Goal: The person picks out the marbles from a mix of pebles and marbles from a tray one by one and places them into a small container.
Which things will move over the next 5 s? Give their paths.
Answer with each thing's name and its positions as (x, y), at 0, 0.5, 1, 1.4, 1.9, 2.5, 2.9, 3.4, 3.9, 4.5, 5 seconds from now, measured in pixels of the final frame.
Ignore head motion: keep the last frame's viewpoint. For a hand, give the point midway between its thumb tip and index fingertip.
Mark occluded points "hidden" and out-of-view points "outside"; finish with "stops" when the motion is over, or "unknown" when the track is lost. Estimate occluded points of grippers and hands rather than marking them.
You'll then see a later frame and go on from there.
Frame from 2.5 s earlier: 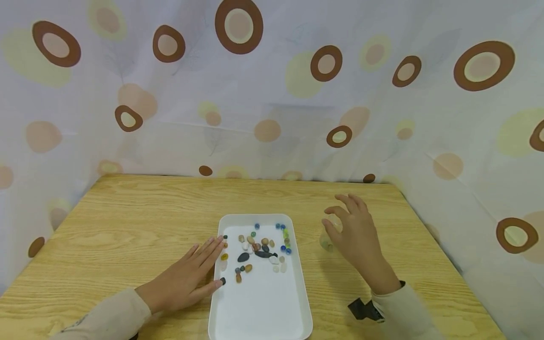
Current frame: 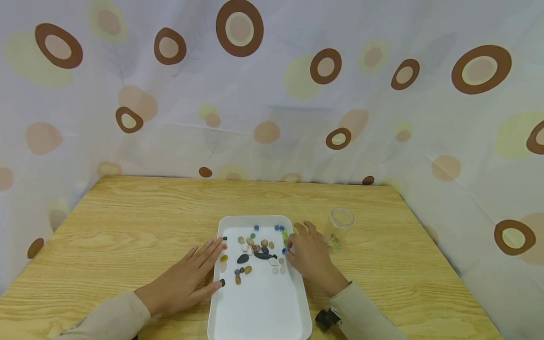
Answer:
light blue glass marble: (285, 250) (300, 228) (342, 212) (346, 216) hidden hidden hidden hidden hidden hidden hidden
right hand: (293, 248) (307, 227) (346, 213) (351, 217) (350, 217) (350, 217) (350, 217) (337, 214) (303, 235) (293, 248) (293, 251)

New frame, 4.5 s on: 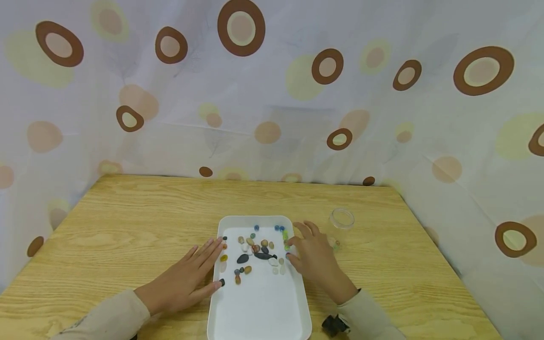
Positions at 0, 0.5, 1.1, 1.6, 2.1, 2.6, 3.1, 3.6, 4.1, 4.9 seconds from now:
dark blue glass marble: (287, 255) (288, 254) (288, 253) (288, 254) (287, 247) (312, 221) (341, 212) (345, 216) (342, 243) (342, 243)
right hand: (293, 248) (293, 251) (294, 252) (294, 252) (292, 246) (316, 222) (346, 214) stops

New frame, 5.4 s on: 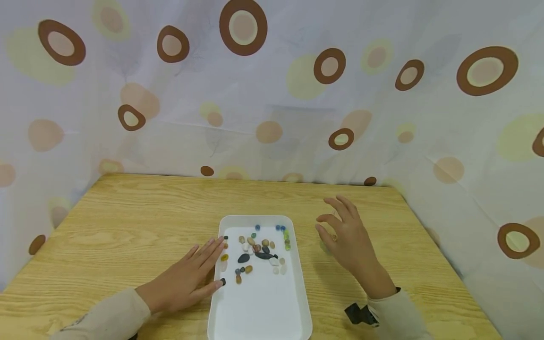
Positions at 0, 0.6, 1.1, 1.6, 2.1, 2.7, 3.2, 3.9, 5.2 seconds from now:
green glass marble: (288, 247) (288, 247) (288, 247) (288, 247) (288, 246) (288, 246) (289, 247) (307, 219) (351, 217)
right hand: (322, 223) (300, 240) (296, 242) (295, 244) (294, 245) (295, 245) (295, 244) (313, 219) (355, 216)

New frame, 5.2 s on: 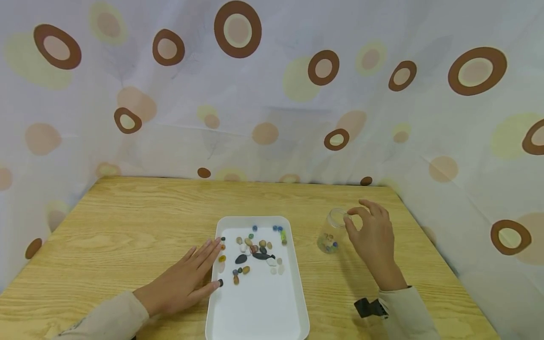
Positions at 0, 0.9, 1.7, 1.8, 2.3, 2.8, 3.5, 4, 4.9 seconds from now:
yellow-green glass marble: (284, 242) (284, 242) (284, 242) (284, 242) (284, 240) (284, 239) (284, 238) (285, 239) (327, 210)
right hand: (351, 215) (350, 216) (312, 220) (304, 223) (288, 234) (288, 240) (290, 241) (290, 240) (332, 211)

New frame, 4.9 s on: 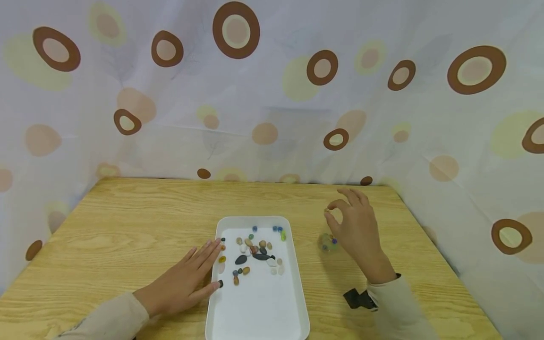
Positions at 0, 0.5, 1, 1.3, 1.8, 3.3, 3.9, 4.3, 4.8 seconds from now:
yellow-green glass marble: (326, 210) (341, 213) (341, 213) hidden hidden hidden hidden hidden hidden
right hand: (332, 211) (345, 213) stops

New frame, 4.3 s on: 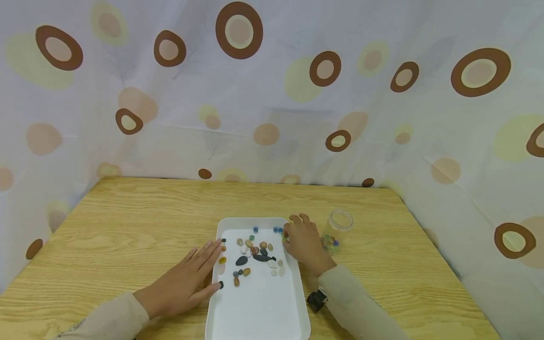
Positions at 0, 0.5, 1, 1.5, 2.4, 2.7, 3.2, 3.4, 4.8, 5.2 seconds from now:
lime green glass marble: (286, 237) (287, 237) (287, 228) (317, 213) (342, 214) hidden hidden hidden hidden hidden
right hand: (290, 237) (290, 236) (294, 227) (323, 215) (346, 214) (346, 214) (345, 215) (345, 214) (289, 229) (290, 232)

